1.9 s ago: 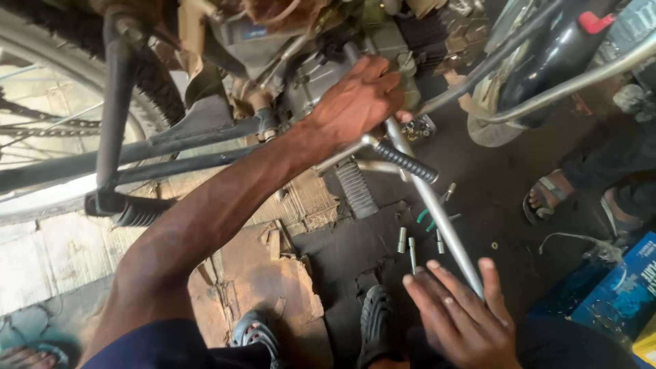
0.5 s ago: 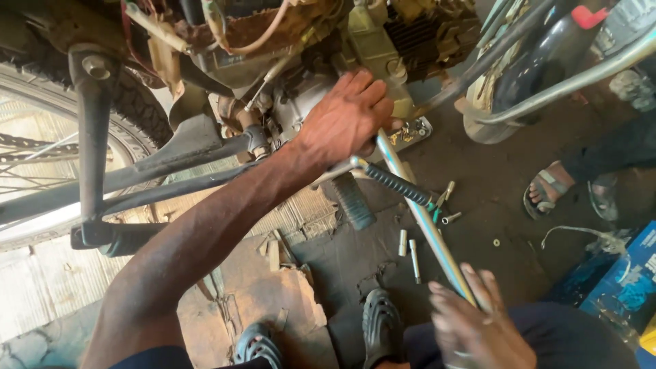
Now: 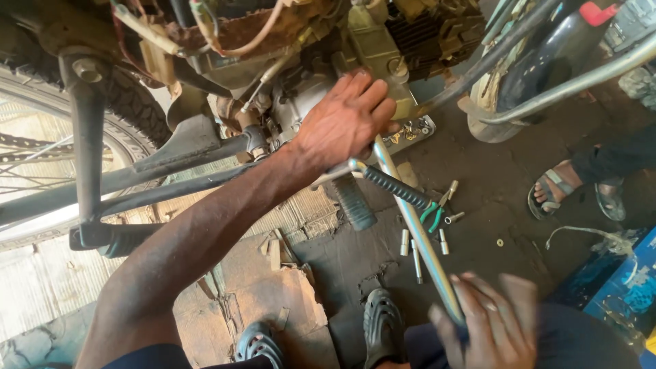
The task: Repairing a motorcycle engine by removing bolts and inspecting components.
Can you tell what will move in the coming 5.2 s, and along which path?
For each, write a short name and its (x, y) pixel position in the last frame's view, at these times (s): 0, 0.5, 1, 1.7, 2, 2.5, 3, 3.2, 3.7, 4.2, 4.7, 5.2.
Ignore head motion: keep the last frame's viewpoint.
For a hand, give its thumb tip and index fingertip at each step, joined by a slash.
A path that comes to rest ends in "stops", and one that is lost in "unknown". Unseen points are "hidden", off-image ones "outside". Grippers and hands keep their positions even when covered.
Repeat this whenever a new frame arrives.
L-shaped metal socket wrench: (412, 220) (409, 216) (408, 216) (404, 215) (401, 212) (400, 214) (406, 214) (422, 223) (432, 220) (411, 213) (406, 212) (406, 211)
left hand: (397, 131)/(376, 115) (383, 118)/(384, 106) (378, 120)/(381, 109) (379, 118)/(386, 104) (383, 122)/(386, 108) (383, 121)/(381, 107) (377, 120)/(380, 109) (374, 119)/(378, 109) (386, 118)/(378, 113) (384, 122)/(382, 115) (385, 120)/(389, 109) (388, 118)/(390, 110)

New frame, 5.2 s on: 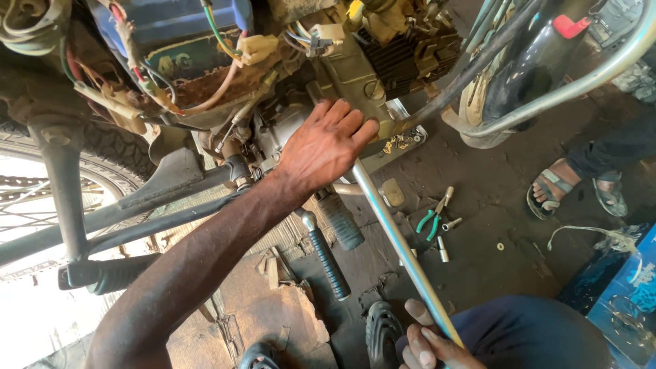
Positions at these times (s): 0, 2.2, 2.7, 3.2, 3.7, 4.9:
L-shaped metal socket wrench: (391, 228) (331, 301) (284, 274) (279, 269) (292, 263) (298, 252)
left hand: (364, 138)/(364, 129) (284, 253)/(294, 248) (281, 229)/(286, 225) (293, 240)/(283, 228) (303, 240)/(277, 232) (254, 191)/(264, 190)
right hand: (426, 335)/(404, 306) outside/(365, 366) outside/(283, 361) (287, 358)/(278, 342) outside/(303, 351) (336, 366)/(316, 342)

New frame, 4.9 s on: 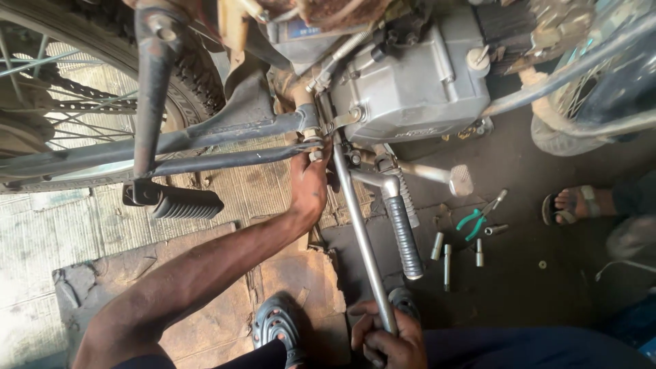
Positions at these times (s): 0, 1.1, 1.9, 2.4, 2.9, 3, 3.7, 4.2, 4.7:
L-shaped metal socket wrench: (358, 222) (338, 219) (343, 220) (339, 223) (338, 219) (340, 219) (339, 215) stops
left hand: (325, 149)/(332, 151) (329, 153)/(331, 167) (324, 167)/(320, 178) (281, 174)/(284, 156) (293, 165)/(299, 139) (295, 164)/(302, 138) (293, 161)/(289, 149) (303, 159)/(293, 149) (291, 167)/(291, 152)
right hand: (376, 342)/(356, 314) (331, 348)/(326, 320) (333, 323)/(326, 316) (337, 320)/(330, 313) (342, 309)/(335, 304) (342, 307)/(335, 303) (346, 302)/(338, 301) (349, 301)/(341, 298) (346, 318)/(337, 312)

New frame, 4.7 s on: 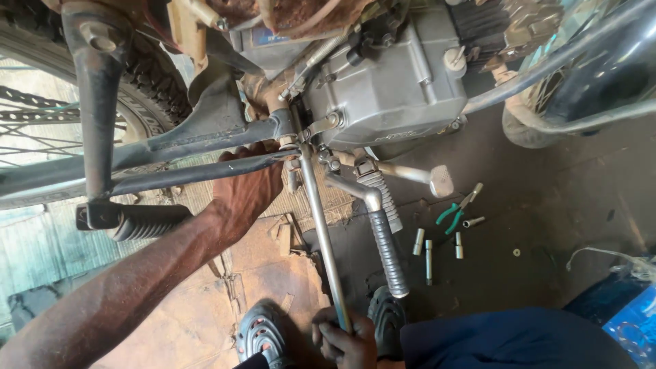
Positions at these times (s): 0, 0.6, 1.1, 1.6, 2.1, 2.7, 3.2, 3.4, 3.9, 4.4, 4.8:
L-shaped metal socket wrench: (319, 219) (316, 213) (309, 208) (307, 211) (309, 212) (312, 210) (311, 210) (312, 210) (310, 212) (311, 212) (317, 216)
left hand: (261, 175)/(261, 159) (318, 211)/(331, 233) (310, 205)/(324, 234) (309, 204)/(319, 235) (312, 203)/(319, 236) (315, 201)/(322, 235) (317, 202)/(322, 235) (317, 201)/(323, 235) (317, 202)/(323, 235) (303, 191)/(322, 221) (286, 161)/(299, 155)
right hand: (328, 326)/(319, 320) (325, 321)/(320, 312) (319, 319)/(312, 312) (319, 320)/(311, 315) (317, 320)/(311, 315) (321, 318)/(316, 313) (322, 314)/(319, 313) (323, 314)/(320, 313) (324, 314)/(321, 311) (320, 310)/(317, 308) (334, 310)/(320, 301)

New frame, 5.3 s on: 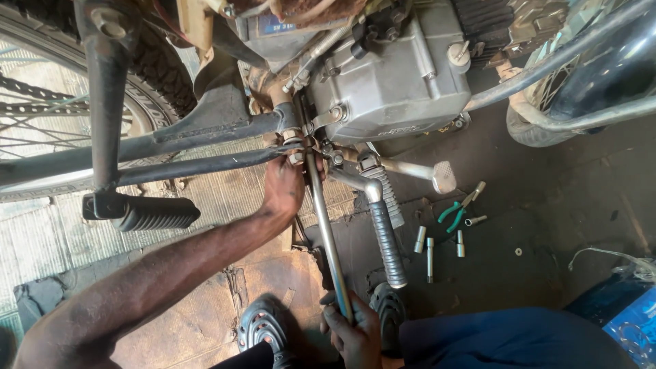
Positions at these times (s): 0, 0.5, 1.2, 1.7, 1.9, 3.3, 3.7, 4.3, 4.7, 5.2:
L-shaped metal socket wrench: (322, 215) (325, 217) (317, 217) (303, 212) (306, 212) (315, 216) (315, 224) (305, 227) (307, 228) (323, 221)
left hand: (301, 159)/(314, 156) (298, 157)/(301, 156) (302, 155)/(307, 178) (303, 146)/(301, 154) (299, 152)/(303, 144) (301, 160)/(305, 144) (300, 155)/(312, 178) (301, 180)/(299, 171) (299, 182)/(307, 190) (299, 136)/(287, 130)
right hand: (330, 306)/(322, 300) (340, 309)/(330, 302) (319, 310)/(312, 302) (309, 292)/(297, 274) (316, 291)/(312, 266) (325, 294)/(329, 268) (322, 298)/(331, 262) (308, 330)/(304, 318) (305, 315)/(300, 305) (329, 285)/(327, 273)

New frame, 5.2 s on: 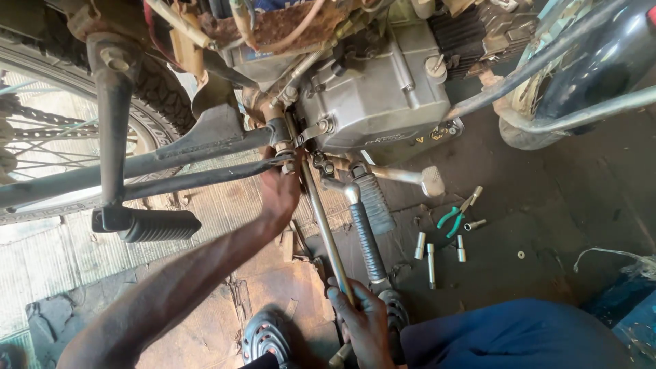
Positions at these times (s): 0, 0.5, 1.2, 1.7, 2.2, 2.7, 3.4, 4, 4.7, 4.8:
L-shaped metal socket wrench: (325, 231) (315, 234) (390, 303) (414, 326) (422, 279) (462, 302) (461, 318) (432, 300) (432, 312) (438, 326)
small metal nut: hidden hidden hidden hidden hidden hidden hidden hidden (425, 256) (443, 266)
left hand: (300, 151)/(289, 147) (301, 171)/(303, 176) (370, 314)/(379, 294) (391, 354)/(411, 332) (363, 255)/(368, 259) (382, 255)/(380, 258) (386, 270)/(385, 271) (393, 258)/(397, 255) (414, 239)/(438, 246) (425, 243)/(457, 253)
right hand: (333, 293)/(331, 283) (325, 300)/(322, 297) (414, 330)/(407, 316) (417, 309)/(409, 304) (460, 301)/(448, 280) (485, 316)/(463, 286) (480, 330)/(476, 311) (447, 327)/(449, 316) (440, 317)/(443, 310) (445, 309)/(446, 303)

